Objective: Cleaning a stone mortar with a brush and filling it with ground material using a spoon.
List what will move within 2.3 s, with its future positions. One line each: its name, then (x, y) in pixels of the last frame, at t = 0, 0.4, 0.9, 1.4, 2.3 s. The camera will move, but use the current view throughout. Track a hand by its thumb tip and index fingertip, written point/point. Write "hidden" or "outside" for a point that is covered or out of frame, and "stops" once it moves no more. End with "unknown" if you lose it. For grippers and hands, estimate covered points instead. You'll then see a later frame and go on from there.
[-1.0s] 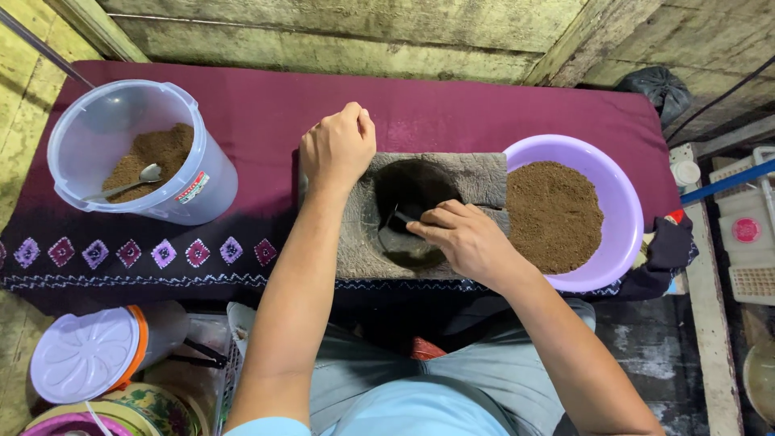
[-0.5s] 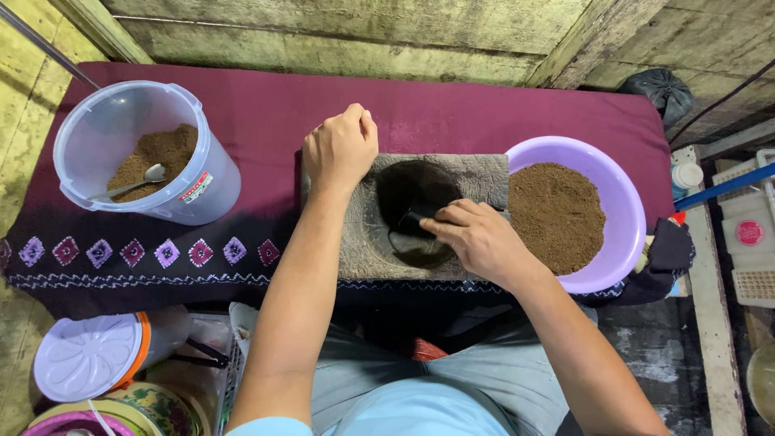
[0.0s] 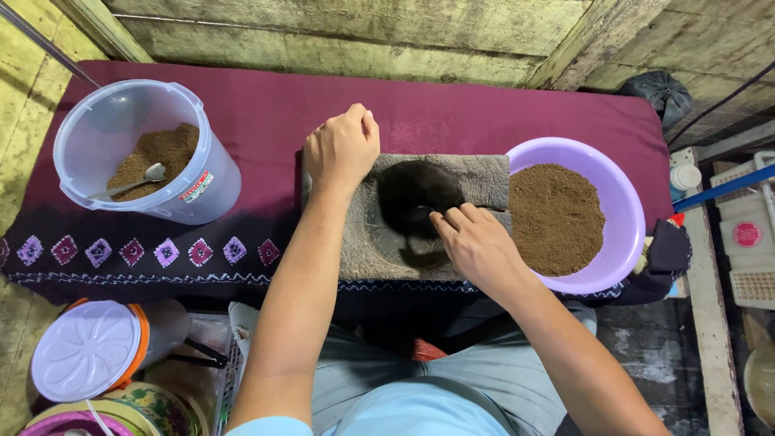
metal spoon: (425, 217) (425, 221) (428, 229) (428, 224) (415, 244)
right hand: (440, 235)/(439, 222) (434, 240)/(438, 233) (444, 241)/(447, 246) (446, 231)/(453, 237) (457, 229)/(442, 238)

